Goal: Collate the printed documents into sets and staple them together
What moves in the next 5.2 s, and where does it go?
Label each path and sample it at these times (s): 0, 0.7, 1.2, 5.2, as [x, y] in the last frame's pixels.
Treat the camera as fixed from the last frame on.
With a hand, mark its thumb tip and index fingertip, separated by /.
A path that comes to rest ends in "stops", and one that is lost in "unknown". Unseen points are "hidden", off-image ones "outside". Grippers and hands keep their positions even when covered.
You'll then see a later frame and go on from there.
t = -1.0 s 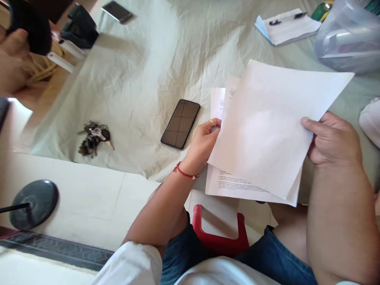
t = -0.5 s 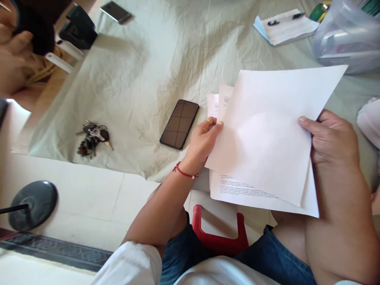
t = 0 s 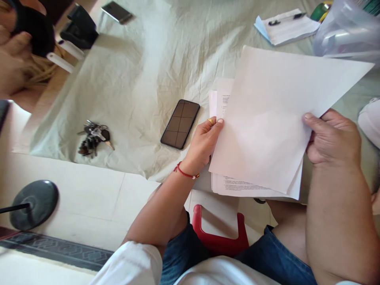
blank-sided white paper sheet: [276, 117] [294, 96] [354, 168] [337, 215]
stack of printed documents: [237, 185] [233, 112] [249, 136] [251, 137]
left hand: [226, 118]/[226, 125] [224, 123]/[223, 117] [221, 125]/[219, 103] [220, 135]/[227, 123]
right hand: [297, 116]/[307, 108] [323, 115]/[332, 111] [346, 118]/[336, 101] outside/[355, 95]

